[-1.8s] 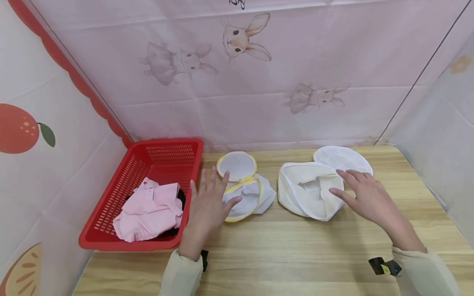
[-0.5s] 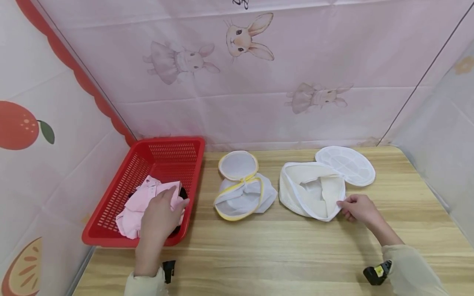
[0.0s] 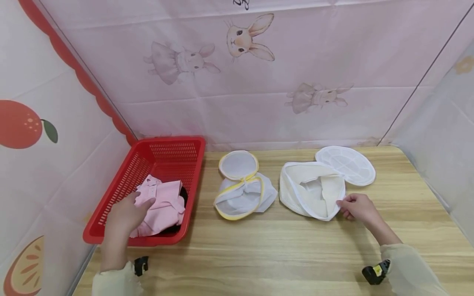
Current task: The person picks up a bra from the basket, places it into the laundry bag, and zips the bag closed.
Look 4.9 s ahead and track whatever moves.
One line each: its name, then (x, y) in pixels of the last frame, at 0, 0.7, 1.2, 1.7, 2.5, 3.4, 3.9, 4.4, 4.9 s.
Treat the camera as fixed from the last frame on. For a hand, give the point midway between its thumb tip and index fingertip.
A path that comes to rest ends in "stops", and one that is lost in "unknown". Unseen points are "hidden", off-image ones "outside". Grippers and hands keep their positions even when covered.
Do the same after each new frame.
left hand: (145, 197) (130, 217) (128, 217) (126, 208) (140, 205) (140, 206) (139, 204) stops
right hand: (334, 205) (334, 205) (335, 205) (335, 205) (336, 202) (338, 192) (338, 191) (339, 191) (306, 183)

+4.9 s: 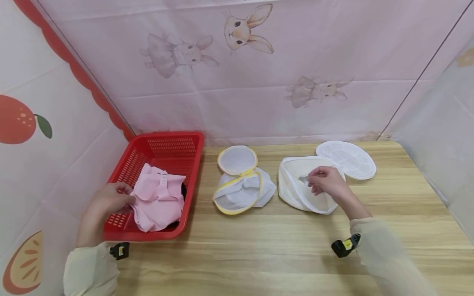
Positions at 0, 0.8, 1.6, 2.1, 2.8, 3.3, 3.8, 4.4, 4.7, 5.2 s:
pink bra: (158, 198) (159, 198) (157, 196) (159, 184) (164, 165) (202, 162) (225, 173) (226, 175) (227, 176) (229, 180)
yellow-trimmed mesh laundry bag: (243, 190) (243, 190) (239, 187) (240, 185) (243, 187) (246, 187) (250, 193) (253, 191) (255, 191) (255, 196)
right hand: (305, 178) (261, 184) (253, 175) (244, 161) (249, 164) (249, 165) (250, 164) (258, 159) (257, 161) (250, 163)

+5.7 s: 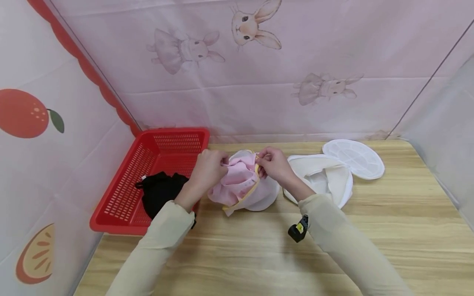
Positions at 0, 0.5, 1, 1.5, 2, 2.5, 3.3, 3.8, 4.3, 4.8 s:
pink bra: (235, 180) (235, 178) (234, 186) (236, 185) (240, 179) (241, 178) (245, 176) (246, 172) (245, 161) (250, 174)
yellow-trimmed mesh laundry bag: (260, 193) (259, 191) (258, 189) (260, 188) (258, 190) (255, 193) (257, 191) (255, 191) (244, 185) (247, 193)
left hand: (223, 166) (230, 165) (236, 166) (242, 164) (241, 159) (211, 175) (219, 185) (216, 177) (213, 155) (221, 171)
right hand: (253, 161) (247, 160) (239, 160) (244, 167) (252, 166) (259, 169) (266, 164) (267, 166) (272, 168) (270, 173)

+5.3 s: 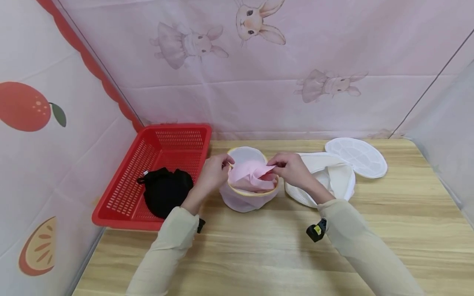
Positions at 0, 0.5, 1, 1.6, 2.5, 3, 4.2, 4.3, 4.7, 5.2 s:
pink bra: (251, 176) (251, 175) (252, 175) (250, 179) (248, 177) (247, 182) (252, 188) (253, 188) (253, 188) (253, 182)
yellow-trimmed mesh laundry bag: (248, 194) (245, 194) (248, 196) (247, 197) (249, 191) (248, 192) (243, 182) (245, 183) (247, 184) (252, 191)
left hand: (227, 165) (231, 162) (226, 172) (232, 169) (240, 171) (236, 169) (247, 169) (247, 168) (244, 171) (241, 180)
right hand: (266, 167) (263, 167) (263, 163) (259, 169) (249, 179) (244, 172) (247, 170) (247, 168) (245, 171) (250, 171)

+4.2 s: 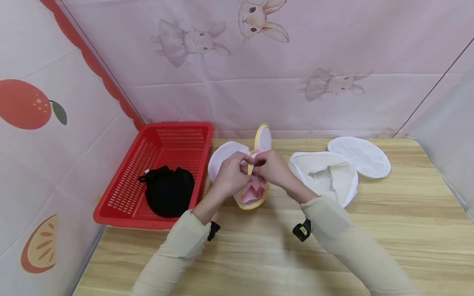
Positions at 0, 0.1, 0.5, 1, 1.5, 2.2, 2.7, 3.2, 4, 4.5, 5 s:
pink bra: (253, 188) (255, 189) (255, 188) (255, 183) (255, 181) (247, 163) (252, 169) (257, 178) (257, 193) (257, 195) (253, 195)
yellow-trimmed mesh laundry bag: (244, 183) (247, 184) (249, 185) (254, 192) (256, 190) (258, 181) (257, 187) (259, 187) (259, 196) (257, 200) (254, 198)
left hand: (248, 170) (249, 168) (245, 171) (243, 180) (239, 182) (222, 177) (228, 177) (234, 182) (243, 177) (247, 177) (239, 179)
right hand: (248, 170) (248, 168) (247, 171) (251, 171) (272, 179) (282, 147) (280, 161) (273, 160) (254, 179) (261, 191) (256, 187)

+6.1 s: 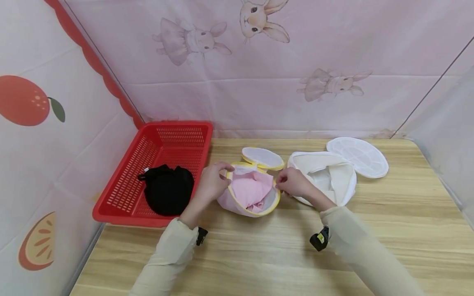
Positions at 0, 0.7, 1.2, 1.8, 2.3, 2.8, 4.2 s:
left hand: (228, 175) (215, 168) stops
right hand: (273, 186) (272, 181) (284, 171) (278, 174) (278, 172) (281, 168) (289, 163)

